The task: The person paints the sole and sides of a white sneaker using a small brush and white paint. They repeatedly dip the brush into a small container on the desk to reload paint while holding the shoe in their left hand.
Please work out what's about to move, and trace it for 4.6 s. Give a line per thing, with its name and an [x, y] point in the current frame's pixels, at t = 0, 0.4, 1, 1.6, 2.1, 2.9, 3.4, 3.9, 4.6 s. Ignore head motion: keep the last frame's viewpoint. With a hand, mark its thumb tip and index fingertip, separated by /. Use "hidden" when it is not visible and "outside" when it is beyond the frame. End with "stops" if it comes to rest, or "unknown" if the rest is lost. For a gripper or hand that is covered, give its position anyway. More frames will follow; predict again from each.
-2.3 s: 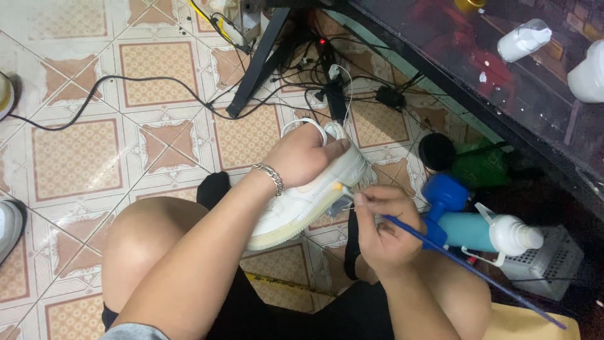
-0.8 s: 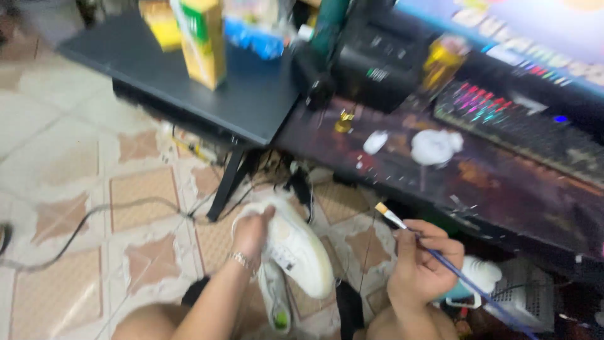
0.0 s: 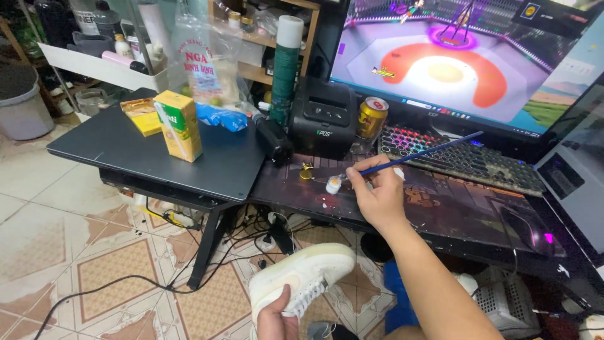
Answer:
white sneaker: [304, 276] [313, 287] [300, 286] [291, 282] [293, 288] stops
blue-handled paintbrush: [408, 158] [404, 155] [419, 172] [366, 295] [378, 298] [379, 295] [381, 297] [373, 299] [367, 299]
left hand: [289, 286]/[282, 273] [297, 284]/[296, 281] [305, 293]/[313, 289] [311, 292]/[312, 273] [317, 287]/[310, 274] [308, 289]/[306, 270] [310, 293]/[305, 273] [310, 294]/[307, 277] [311, 302]/[312, 286]
right hand: [352, 170]/[358, 170] [349, 169]/[356, 169] [384, 158]/[398, 162] [315, 281]/[326, 288] [323, 274]/[334, 286] [324, 271]/[333, 280] [334, 270]/[344, 280] [321, 279]/[330, 287] [309, 290]/[320, 295]

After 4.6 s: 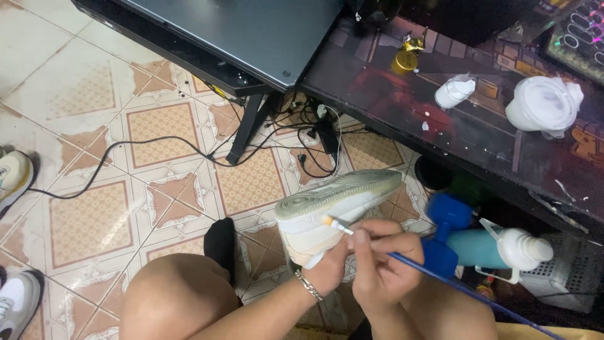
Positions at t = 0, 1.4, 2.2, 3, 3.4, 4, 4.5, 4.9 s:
blue-handled paintbrush: [442, 278] [444, 283] [447, 281] [443, 278] [450, 277] [462, 271] [465, 275] [457, 281]
left hand: [351, 233]/[357, 214] [355, 231]/[361, 212] [356, 232]/[363, 208] [358, 229]/[360, 204] [357, 229]/[359, 200] [355, 230]/[352, 199] [354, 229]/[351, 199] [355, 229]/[356, 204]
right hand: [359, 234]/[372, 245] [361, 230]/[374, 241] [360, 228]/[375, 239] [374, 221]/[386, 235] [383, 219]/[395, 232] [403, 213]/[411, 227] [405, 219]/[413, 236] [374, 224]/[386, 237]

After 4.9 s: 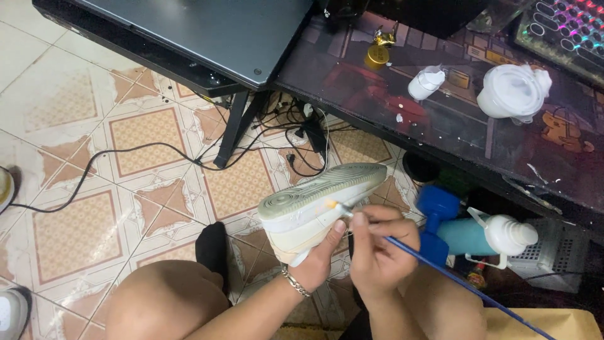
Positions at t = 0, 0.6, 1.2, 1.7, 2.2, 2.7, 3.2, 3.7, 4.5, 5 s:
white sneaker: [313, 206] [315, 207] [314, 206] [312, 207] [310, 206] [310, 206] [312, 205] [313, 206] [307, 205] [303, 195]
blue-handled paintbrush: [440, 268] [437, 268] [441, 268] [456, 264] [459, 266] [447, 274] [453, 275] [468, 266] [480, 260] [499, 272]
left hand: [342, 225]/[342, 199] [343, 225]/[346, 199] [342, 226]/[338, 195] [339, 226]/[334, 195] [336, 224]/[332, 194] [339, 223]/[334, 193] [340, 223]/[336, 193] [339, 226]/[332, 196] [329, 223]/[323, 196] [317, 215]/[319, 194]
right hand: [358, 218]/[371, 229] [355, 220]/[369, 229] [363, 214]/[376, 224] [381, 207]/[392, 219] [384, 210]/[385, 224] [360, 221]/[372, 232] [364, 214]/[376, 226] [399, 205]/[407, 220] [408, 200]/[416, 214] [437, 204]/[445, 224]

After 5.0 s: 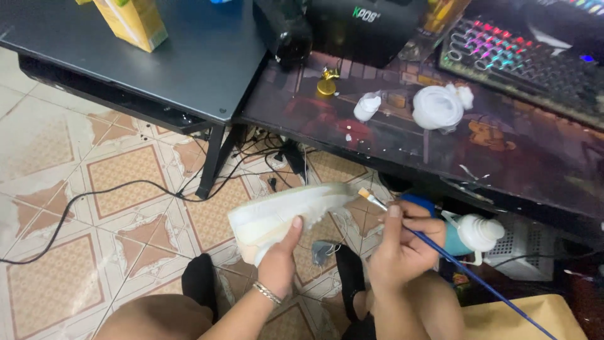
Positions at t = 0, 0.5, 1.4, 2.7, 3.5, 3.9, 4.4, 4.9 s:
white sneaker: [283, 217] [277, 193] [285, 255] [255, 221] [255, 226] stops
blue-handled paintbrush: [455, 264] [584, 110] [517, 66] [364, 262] [362, 265] [360, 274] [359, 278] [362, 272]
left hand: [297, 234]/[298, 214] [288, 219]/[285, 199] [280, 196]/[262, 198] [263, 170]/[240, 182] [264, 172]/[245, 184] [263, 171]/[244, 182] [265, 170]/[247, 173] [264, 170]/[246, 172]
right hand: [398, 211]/[406, 227] [440, 80]/[460, 84] [396, 84]/[409, 89] [305, 258]/[324, 262] [304, 255]/[322, 261] [298, 270]/[315, 272] [294, 274]/[314, 277] [303, 261]/[320, 267]

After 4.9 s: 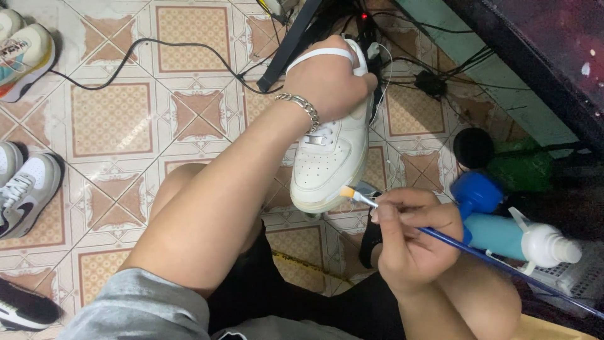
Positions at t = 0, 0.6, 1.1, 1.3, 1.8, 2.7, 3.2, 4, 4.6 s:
blue-handled paintbrush: [469, 250] [469, 251] [477, 240] [473, 245] [476, 236] [481, 240] [480, 239] [487, 243] [477, 264]
left hand: [369, 77]/[343, 71] [374, 85]/[349, 86] [375, 89]/[349, 94] [373, 91]/[348, 94] [384, 99]/[346, 96] [389, 110]/[347, 101] [391, 112]/[350, 105] [388, 108]/[346, 104] [390, 105]/[349, 109]
right hand: [388, 204]/[409, 220] [384, 209]/[407, 226] [391, 195]/[411, 210] [386, 206]/[408, 221] [389, 197]/[410, 212] [396, 192]/[414, 210] [394, 195]/[415, 212] [401, 189]/[414, 208] [381, 214]/[402, 228]

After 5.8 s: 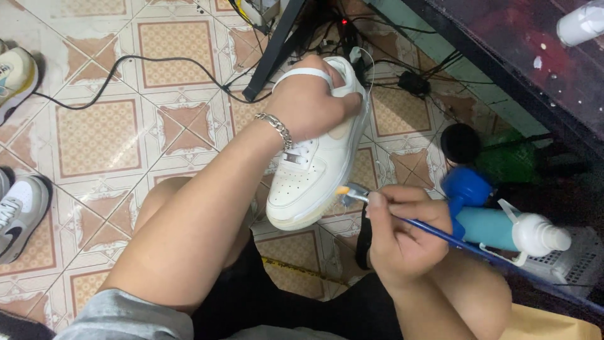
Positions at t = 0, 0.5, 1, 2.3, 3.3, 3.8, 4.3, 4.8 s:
blue-handled paintbrush: [466, 247] [458, 267] [462, 253] [464, 264] [470, 254] [455, 274] [453, 264] [485, 245]
left hand: [358, 99]/[336, 89] [355, 99]/[334, 92] [355, 99]/[334, 95] [362, 107]/[340, 96] [359, 104]/[338, 93] [358, 104]/[332, 100] [358, 106]/[323, 107] [362, 113]/[327, 114]
right hand: [378, 196]/[397, 212] [361, 224]/[386, 233] [366, 205]/[387, 218] [369, 219]/[392, 232] [377, 200]/[395, 215] [361, 232]/[388, 242] [360, 224]/[383, 235] [389, 194]/[404, 210]

